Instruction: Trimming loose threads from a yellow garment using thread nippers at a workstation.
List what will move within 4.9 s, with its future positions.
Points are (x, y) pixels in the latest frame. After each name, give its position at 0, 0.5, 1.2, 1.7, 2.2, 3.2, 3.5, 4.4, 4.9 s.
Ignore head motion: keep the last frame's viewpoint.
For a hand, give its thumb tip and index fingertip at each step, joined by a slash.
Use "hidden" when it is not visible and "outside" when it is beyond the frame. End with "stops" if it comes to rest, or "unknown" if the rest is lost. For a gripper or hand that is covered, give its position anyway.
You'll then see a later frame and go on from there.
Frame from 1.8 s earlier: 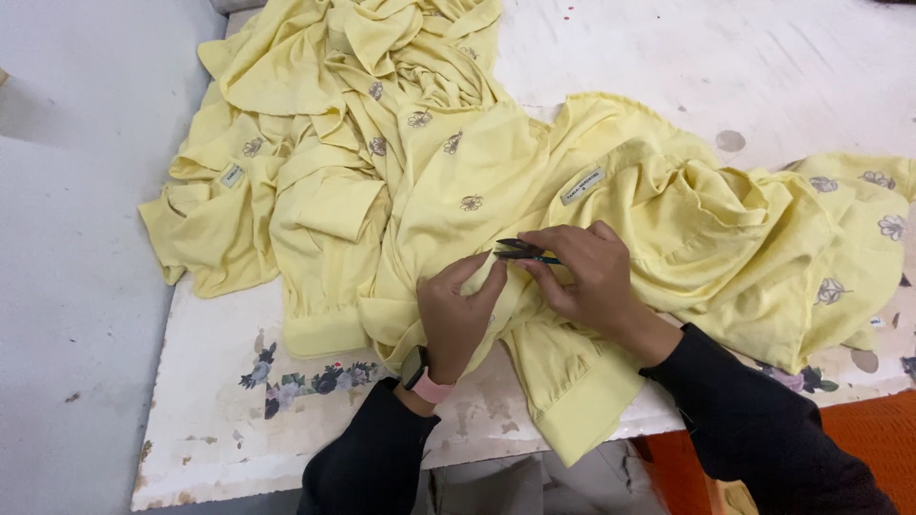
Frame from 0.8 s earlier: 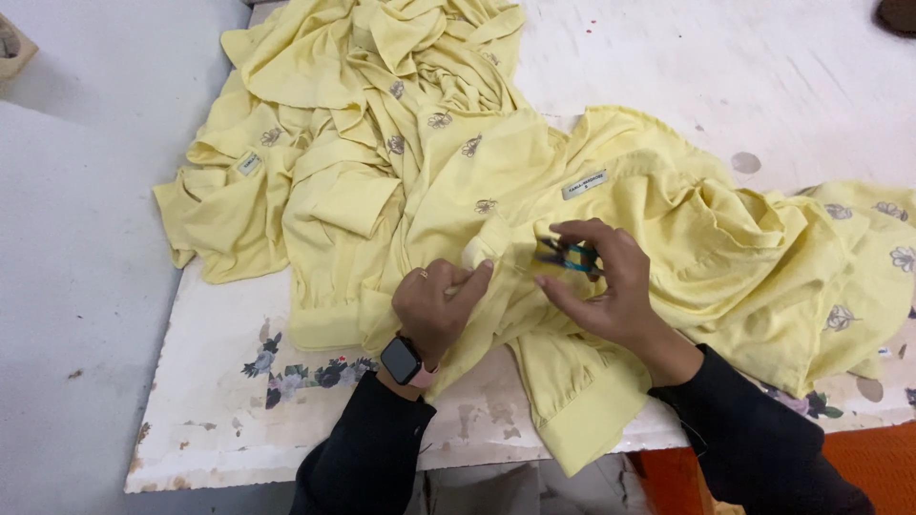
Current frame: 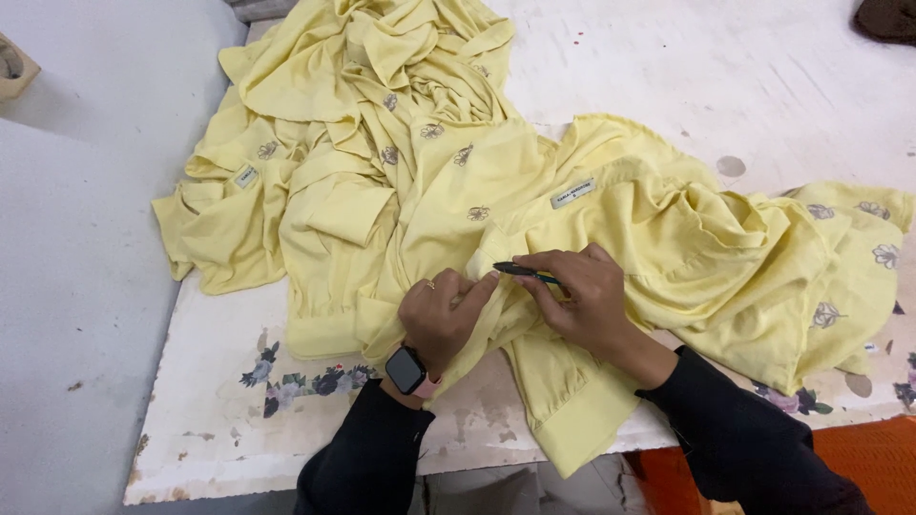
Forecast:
black and teal thread nippers: (530, 273) (532, 271) (551, 301) (625, 223) (583, 286) (547, 307) (576, 276) (560, 271) (540, 316)
yellow flower-embroidered shirt: (551, 233) (550, 235) (514, 250) (541, 247) (551, 239) (546, 237) (537, 232) (550, 232) (551, 233)
left hand: (480, 276)/(495, 277) (489, 276)/(488, 283) (419, 253)/(396, 225) (461, 257)/(456, 240) (524, 292)/(528, 277) (503, 297)/(506, 262) (519, 289)/(508, 276) (522, 283)/(512, 272) (480, 258)/(477, 262)
right hand: (518, 273)/(516, 255) (517, 273)/(516, 255) (511, 310)/(517, 280) (601, 208)/(600, 197) (552, 260)/(538, 261) (503, 296)/(509, 299) (525, 265)/(535, 268) (524, 269)/(532, 278) (515, 309)/(512, 285)

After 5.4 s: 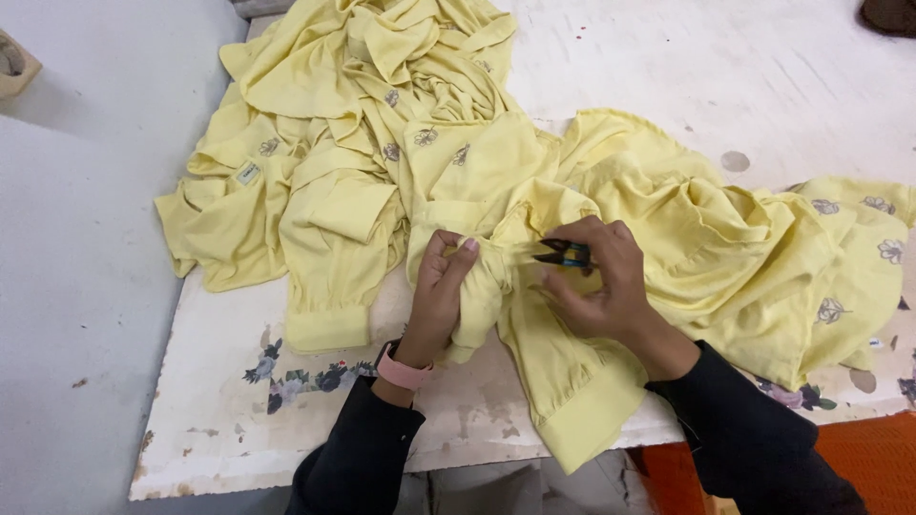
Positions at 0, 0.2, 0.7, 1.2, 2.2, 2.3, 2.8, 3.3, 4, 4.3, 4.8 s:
black and teal thread nippers: (565, 255) (548, 252) (543, 261) (556, 278) (536, 259) (536, 260) (545, 261) (559, 290) (587, 243) (551, 232) (650, 192)
yellow flower-embroidered shirt: (544, 222) (547, 218) (547, 218) (551, 221) (550, 221) (550, 221) (550, 219) (543, 233) (542, 237) (525, 237) (552, 250)
left hand: (469, 241)/(469, 247) (468, 241)/(468, 248) (478, 250)/(474, 253) (483, 256)/(478, 256) (480, 251)/(476, 258) (480, 253)/(476, 259) (480, 251)/(475, 255) (500, 283)/(489, 282) (508, 301)/(498, 308) (525, 312)/(516, 315) (544, 324)/(536, 300)
right hand: (531, 269)/(546, 236) (532, 258)/(536, 232) (526, 266)/(526, 242) (528, 279)/(529, 257) (527, 263)/(525, 239) (527, 263)/(525, 241) (530, 262)/(533, 239) (554, 269)/(546, 268) (550, 229)/(554, 223) (534, 239)/(540, 221) (619, 186)/(618, 189)

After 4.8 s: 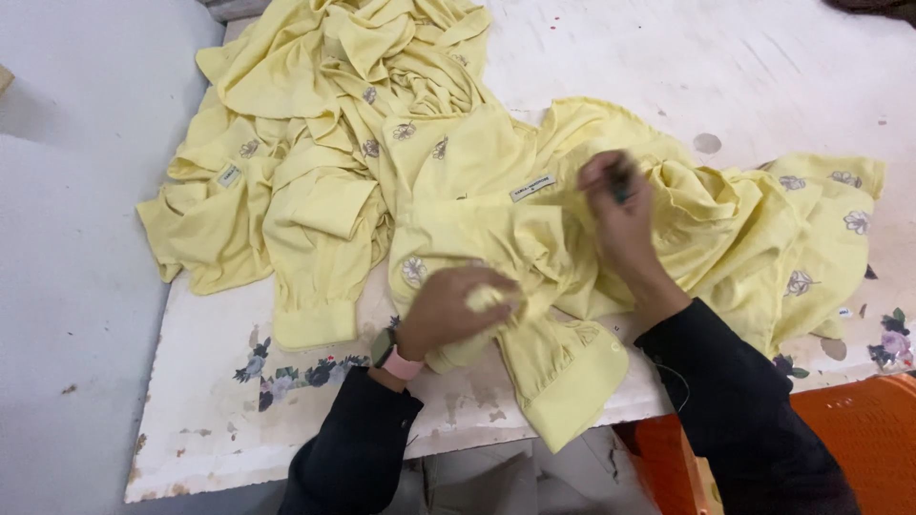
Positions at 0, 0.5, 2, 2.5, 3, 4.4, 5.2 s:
black and teal thread nippers: (620, 179) (628, 192) hidden (912, 217) (845, 271) (591, 264) (556, 266)
yellow flower-embroidered shirt: (530, 240) (535, 256) (535, 180) (556, 263) (549, 264) (553, 276) (559, 246)
left hand: (523, 312)/(516, 289) (421, 226)/(415, 214) outside/(12, 128) (226, 365)/(244, 356) (266, 373)/(280, 360) (513, 305)/(513, 282) (531, 298)/(515, 278)
right hand: (590, 175)/(589, 177) (587, 171)/(599, 154) unknown

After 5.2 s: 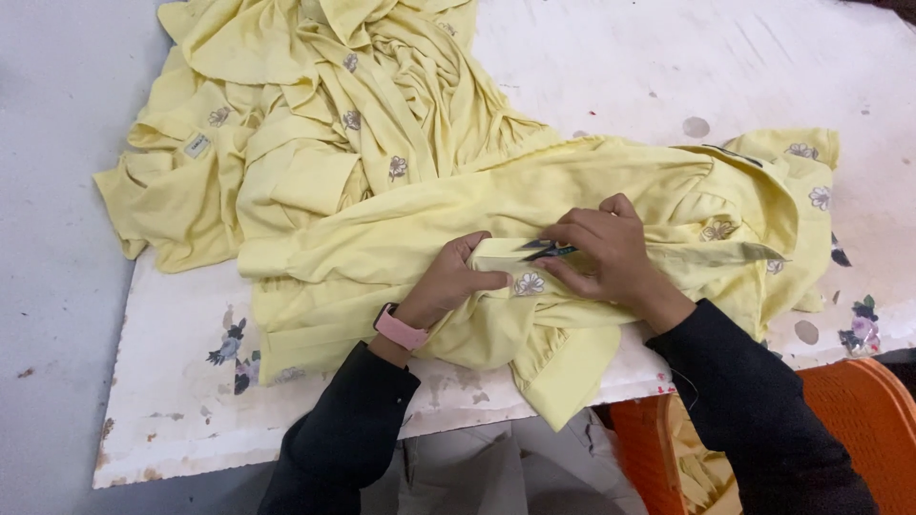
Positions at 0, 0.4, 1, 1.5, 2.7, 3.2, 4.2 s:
black and teal thread nippers: (548, 249) (540, 255) (569, 223) (675, 153) (535, 179) (537, 186) (503, 203)
yellow flower-embroidered shirt: (551, 229) (550, 227) (543, 246) (564, 229) (550, 235) (544, 239) (544, 249)
left hand: (522, 282)/(507, 261) (519, 282)/(505, 263) (477, 274)/(466, 255) (372, 212)/(357, 205) (461, 220)/(472, 198) (472, 218)/(475, 186) (481, 229)/(472, 212)
right hand: (533, 261)/(541, 234) (534, 255)/(543, 246) (566, 226)/(563, 211) (656, 157)/(672, 143) (531, 194)/(537, 176) (522, 196)/(521, 180) (492, 208)/(497, 192)

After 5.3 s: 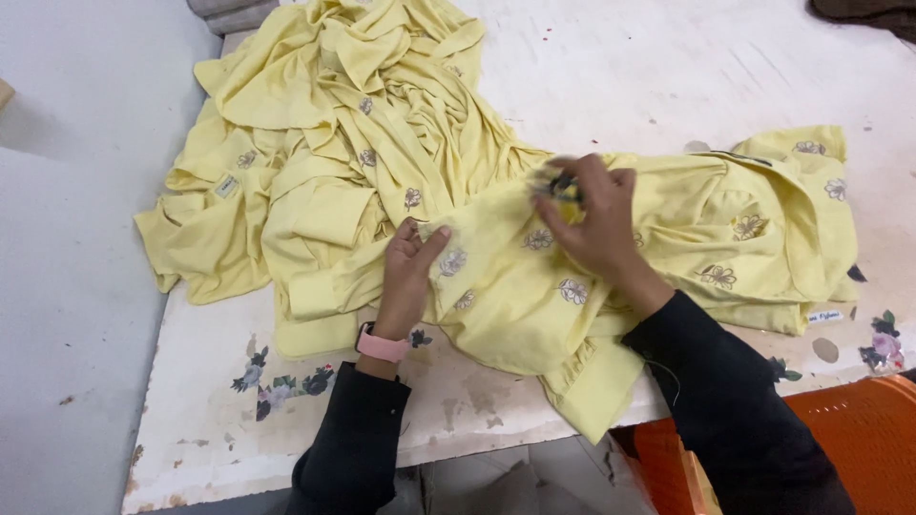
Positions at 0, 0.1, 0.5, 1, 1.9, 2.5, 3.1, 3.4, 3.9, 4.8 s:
black and teal thread nippers: (563, 190) (531, 231) (513, 282) (592, 176) (514, 253) (496, 232) (498, 232) (497, 232) (510, 230) (513, 230)
left hand: (437, 235)/(433, 227) (444, 241)/(442, 233) (430, 219)/(424, 223) (411, 214)/(398, 218) (503, 267)/(491, 256) (460, 231)/(459, 223) (467, 237)/(470, 231) (471, 238)/(473, 233) (465, 238)/(458, 228) (464, 242)/(460, 241)
right hand: (536, 198)/(547, 167) (512, 229)/(512, 205) (493, 268)/(489, 271) (562, 179)/(562, 181) (500, 251)/(493, 246) (489, 240)/(489, 219) (494, 234)/(493, 222) (493, 234)/(490, 220) (492, 238)/(497, 221) (496, 242)/(502, 226)

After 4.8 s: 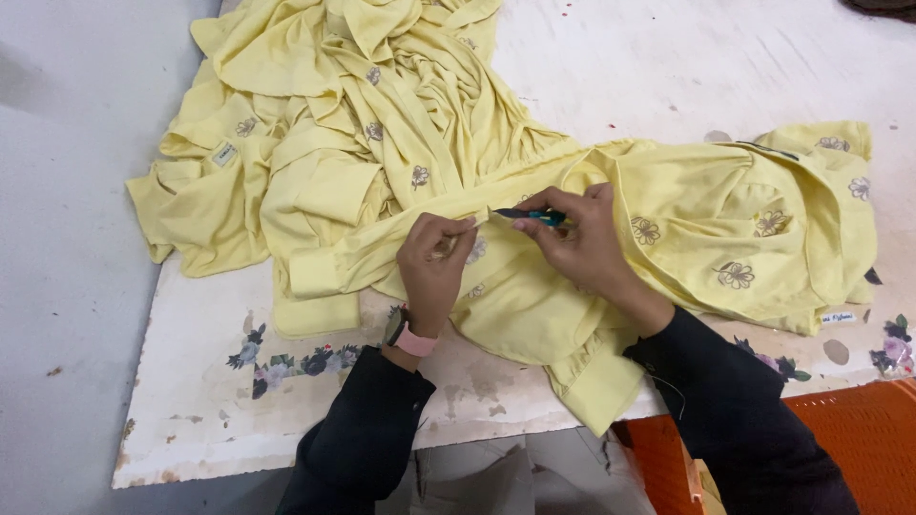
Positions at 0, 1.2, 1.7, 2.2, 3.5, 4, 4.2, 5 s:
black and teal thread nippers: (531, 216) (535, 250) (569, 210) (580, 195) (552, 241) (568, 223) (592, 190) (593, 195)
left hand: (478, 226)/(473, 225) (489, 238)/(483, 246) (480, 248)/(483, 245) (525, 298)/(493, 298) (523, 303)/(492, 300) (466, 297)/(473, 263) (454, 227)/(454, 224) (483, 254)/(480, 228)
right hand: (512, 228)/(519, 212) (516, 241)/(504, 233) (561, 213)/(559, 196) (572, 218)/(575, 189) (554, 251)/(554, 237) (563, 236)/(560, 216) (572, 210)/(573, 198) (558, 178)/(559, 183)

